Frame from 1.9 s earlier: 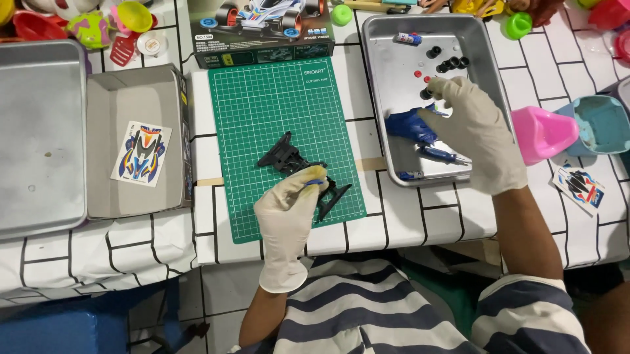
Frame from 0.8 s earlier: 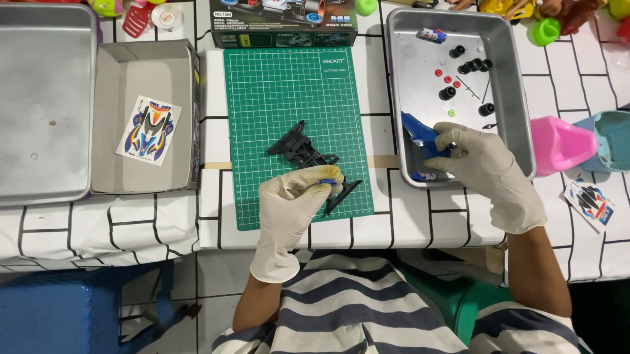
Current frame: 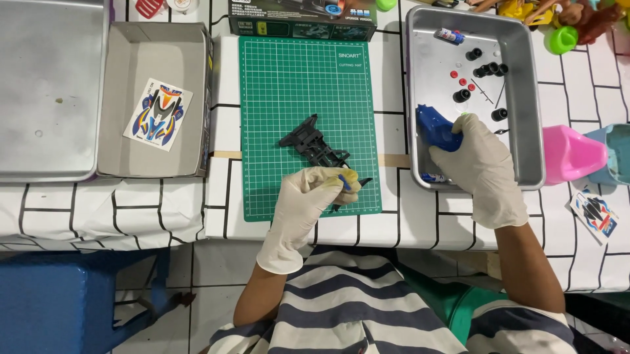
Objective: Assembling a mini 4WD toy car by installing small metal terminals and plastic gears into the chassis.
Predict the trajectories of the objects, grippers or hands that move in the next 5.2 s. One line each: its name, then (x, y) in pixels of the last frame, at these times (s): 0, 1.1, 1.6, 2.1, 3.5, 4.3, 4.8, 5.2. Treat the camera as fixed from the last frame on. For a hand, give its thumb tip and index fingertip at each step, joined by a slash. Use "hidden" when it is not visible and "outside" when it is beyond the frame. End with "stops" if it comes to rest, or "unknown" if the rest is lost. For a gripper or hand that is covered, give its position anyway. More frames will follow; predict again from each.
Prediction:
blue car body shell: (438, 130) (405, 211) (406, 214) (401, 206) (451, 133) (444, 125) stops
small blue plastic clip: (344, 183) (362, 216) hidden hidden hidden hidden hidden hidden
thin metal axle rod: (500, 94) (500, 94) (500, 94) (500, 94) (500, 94) (488, 87) (481, 82) hidden
left hand: (346, 181)/(350, 173) (365, 221)/(371, 215) (371, 220)/(368, 215) (366, 212)/(359, 182) (316, 183)/(313, 160) (306, 179)/(305, 159) (299, 180)/(304, 164) (312, 181)/(313, 164)
right hand: (431, 156)/(455, 135) (406, 221)/(408, 197) (417, 230)/(410, 197) (409, 222)/(402, 189) (452, 155)/(462, 107) (503, 87)/(514, 87) (499, 83)/(481, 79) (467, 97)/(467, 71)

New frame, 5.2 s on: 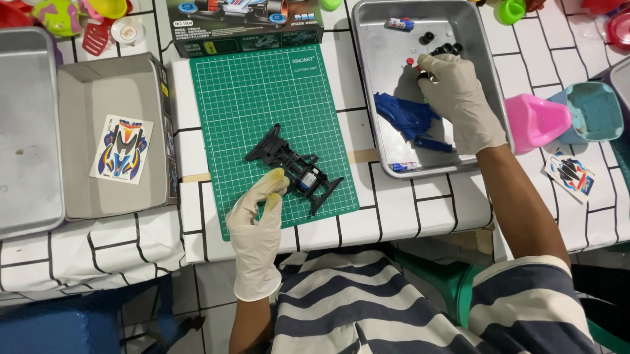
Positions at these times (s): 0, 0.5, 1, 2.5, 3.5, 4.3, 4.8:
black wheel with tire: (423, 77) (334, 203) (323, 221) (304, 227) (309, 231) (320, 232) (328, 231)
thin metal axle rod: hidden hidden hidden (327, 223) hidden hidden (337, 234)
left hand: (279, 194)/(278, 176) (338, 205)/(338, 177) (329, 233)/(318, 201) (293, 229)/(297, 206) (317, 225)/(307, 208) (321, 234)/(320, 203) (324, 231)/(328, 202)
right hand: (425, 84)/(421, 58) (346, 207)/(327, 191) (351, 226)/(343, 216) (340, 229)/(370, 240) (326, 233)/(322, 221) (329, 233)/(328, 228) (339, 236)/(341, 228)

